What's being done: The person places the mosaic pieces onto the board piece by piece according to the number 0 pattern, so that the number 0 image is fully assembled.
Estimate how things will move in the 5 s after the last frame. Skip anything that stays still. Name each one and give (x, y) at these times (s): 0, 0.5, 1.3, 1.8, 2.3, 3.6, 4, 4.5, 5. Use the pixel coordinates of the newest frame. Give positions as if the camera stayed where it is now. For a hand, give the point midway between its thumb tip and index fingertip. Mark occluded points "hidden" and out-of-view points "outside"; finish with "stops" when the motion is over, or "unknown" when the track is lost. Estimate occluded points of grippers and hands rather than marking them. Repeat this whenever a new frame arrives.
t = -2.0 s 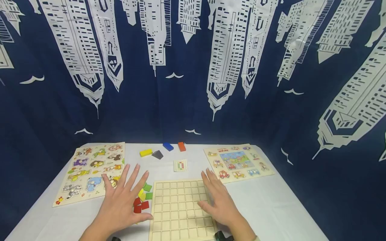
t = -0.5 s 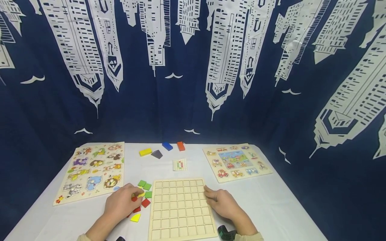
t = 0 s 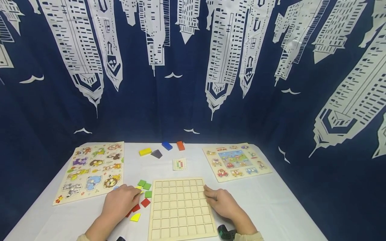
yellow quarter-circle tile: (144, 194) (147, 193) (138, 191) (143, 191) (146, 186) (174, 188) stops
left hand: (144, 195) (149, 196) (149, 193) (149, 191) (149, 189) (177, 186) (176, 190) (153, 182) (150, 199)

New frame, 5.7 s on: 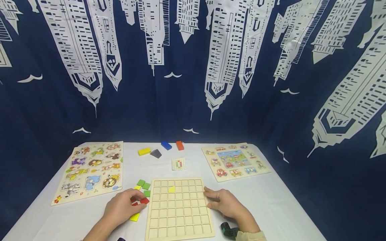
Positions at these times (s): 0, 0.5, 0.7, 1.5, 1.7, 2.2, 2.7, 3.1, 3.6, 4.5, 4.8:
red square tile: (145, 201) (144, 200) (144, 199) (174, 187) (178, 189) stops
left hand: (150, 202) (149, 201) (149, 199) (179, 186) (182, 189) (181, 187) (136, 183) (141, 188) (141, 189) (144, 192) (144, 192)

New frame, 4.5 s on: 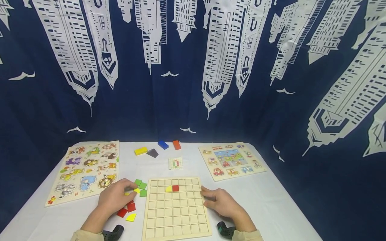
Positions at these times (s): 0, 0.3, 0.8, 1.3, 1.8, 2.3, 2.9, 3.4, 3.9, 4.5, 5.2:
yellow quarter-circle tile: (137, 191) (137, 191) (147, 187) (175, 187) (182, 188) stops
green square tile: (138, 182) (138, 182) (138, 182) (138, 182) (138, 182) (138, 182) (138, 182) (136, 184) (155, 189) (170, 198) (169, 197)
left hand: (141, 192) (141, 192) (152, 187) (180, 187) (187, 189) (187, 189) (138, 181) (141, 185) (159, 188) (174, 197) (173, 200)

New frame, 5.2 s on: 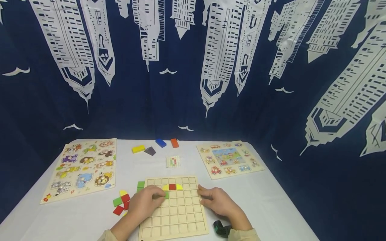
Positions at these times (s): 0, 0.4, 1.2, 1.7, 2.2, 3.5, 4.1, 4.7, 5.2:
green square tile: (141, 185) (141, 185) (141, 185) (139, 183) (139, 183) (160, 197) (165, 201) stops
left hand: (170, 198) (170, 197) (144, 186) (145, 188) (142, 185) (164, 198) (169, 204) (170, 203) (168, 200)

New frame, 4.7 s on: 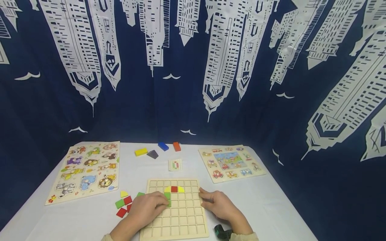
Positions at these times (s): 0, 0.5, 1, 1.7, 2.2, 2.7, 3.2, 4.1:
green square tile: (141, 195) (141, 195) (140, 196) (160, 208) (167, 212) stops
left hand: (173, 206) (171, 202) (145, 196) (166, 208) (172, 217) (171, 214) (145, 189) (127, 195)

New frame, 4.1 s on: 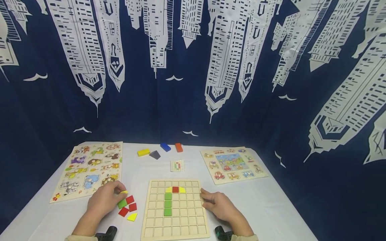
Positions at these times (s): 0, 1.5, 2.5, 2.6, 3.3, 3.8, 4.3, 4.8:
yellow quarter-circle tile: (124, 193) (167, 221) stops
green square tile: (122, 204) (122, 204) (122, 204) (123, 203) (123, 203) (123, 203) (130, 201) (164, 213)
left hand: (129, 195) (173, 222) (163, 206) (149, 199) (127, 206) (125, 204) (132, 203) (167, 213)

